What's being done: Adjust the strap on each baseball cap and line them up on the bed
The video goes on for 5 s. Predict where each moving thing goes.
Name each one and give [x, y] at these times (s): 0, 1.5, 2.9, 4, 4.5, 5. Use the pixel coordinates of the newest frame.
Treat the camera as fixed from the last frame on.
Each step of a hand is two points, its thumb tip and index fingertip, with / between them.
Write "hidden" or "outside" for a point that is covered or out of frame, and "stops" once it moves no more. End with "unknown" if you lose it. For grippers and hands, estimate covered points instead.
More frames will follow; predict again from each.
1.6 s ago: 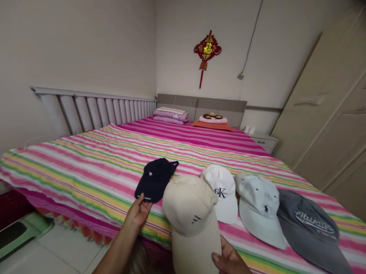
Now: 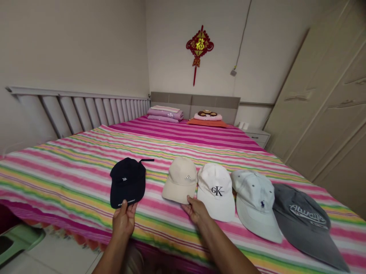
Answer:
navy baseball cap: [128, 182] [183, 240] outside outside outside outside
left hand: [126, 200]/[126, 197] [170, 273]/[171, 264] [192, 244]/[196, 238] [218, 255]/[212, 251] [224, 256]/[215, 255] [223, 267]/[223, 246]
right hand: [187, 194]/[186, 195] [211, 237]/[201, 220] unknown

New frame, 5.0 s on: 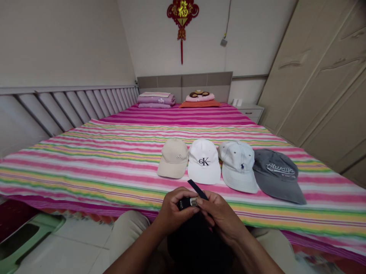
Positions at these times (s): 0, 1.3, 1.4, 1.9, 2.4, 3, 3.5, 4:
left hand: [197, 209]/[198, 196] [187, 202]/[188, 190] [188, 203]/[188, 190] [190, 207]/[191, 195] [190, 207]/[187, 196] [192, 210]/[191, 200] [190, 207]/[190, 199] [187, 205]/[186, 197]

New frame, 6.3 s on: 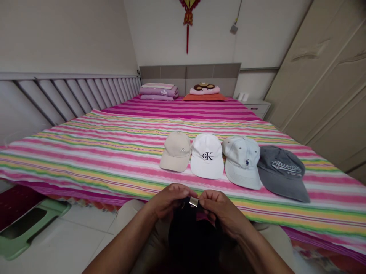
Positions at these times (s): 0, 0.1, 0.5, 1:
navy baseball cap: [194, 239] [194, 239] [195, 240] [195, 222]
left hand: [188, 192]/[195, 195] [191, 197]/[196, 198] [194, 206]/[193, 205] [181, 180]/[179, 184]
right hand: [198, 199]/[203, 205] [198, 200]/[203, 205] [197, 201]/[203, 206] [215, 196]/[216, 201]

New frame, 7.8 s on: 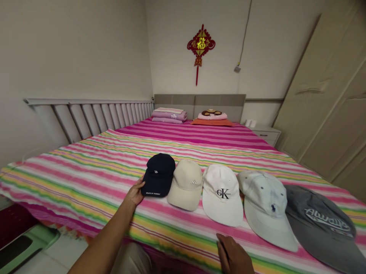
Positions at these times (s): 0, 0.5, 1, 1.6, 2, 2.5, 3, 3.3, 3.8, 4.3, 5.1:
left hand: [147, 184]/[148, 173] [143, 185]/[142, 180] [163, 205]/[163, 205] [172, 202]/[171, 204] [156, 199]/[156, 203] [153, 199]/[153, 202] [154, 201]/[154, 203] [154, 201]/[154, 203] [154, 201]/[156, 204] stops
right hand: [221, 244]/[218, 235] [221, 244]/[218, 236] [233, 222]/[234, 229] [234, 220]/[236, 223] [259, 233]/[260, 236] [266, 234]/[270, 239] [334, 261]/[343, 268] [332, 258]/[342, 260] [331, 261]/[337, 257] [295, 259]/[296, 258] [244, 239]/[243, 242]

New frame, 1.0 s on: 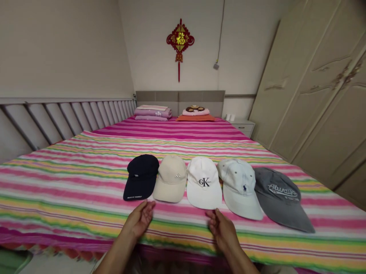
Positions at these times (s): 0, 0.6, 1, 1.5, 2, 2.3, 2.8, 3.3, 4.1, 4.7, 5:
left hand: [148, 202]/[148, 202] [158, 198]/[157, 200] [142, 197]/[142, 201] [138, 198]/[138, 201] [140, 200]/[139, 202] [139, 200]/[140, 202] [140, 199]/[141, 203] stops
right hand: [213, 206]/[214, 212] [214, 205]/[215, 206] [234, 212]/[235, 213] [240, 211]/[242, 214] [286, 221]/[292, 225] [285, 219]/[291, 220] [285, 222]/[289, 218] [261, 226]/[262, 225] [222, 219]/[222, 221] [212, 206]/[212, 207] [208, 210]/[209, 213]

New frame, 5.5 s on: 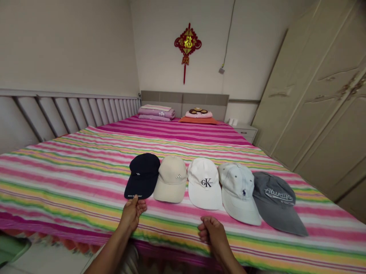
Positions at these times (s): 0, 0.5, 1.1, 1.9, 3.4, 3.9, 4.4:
navy baseball cap: [142, 176] [142, 176] [142, 176] [142, 176] [139, 171] [197, 213] [204, 259]
left hand: [139, 196]/[140, 200] [154, 196]/[156, 201] [164, 202]/[162, 207] [173, 232]/[168, 210] [136, 195]/[134, 192] [167, 248]/[170, 234] [176, 223]/[181, 231]
right hand: [202, 216]/[203, 220] [201, 216]/[202, 221] [202, 217]/[202, 221] [221, 240]/[227, 217] unknown

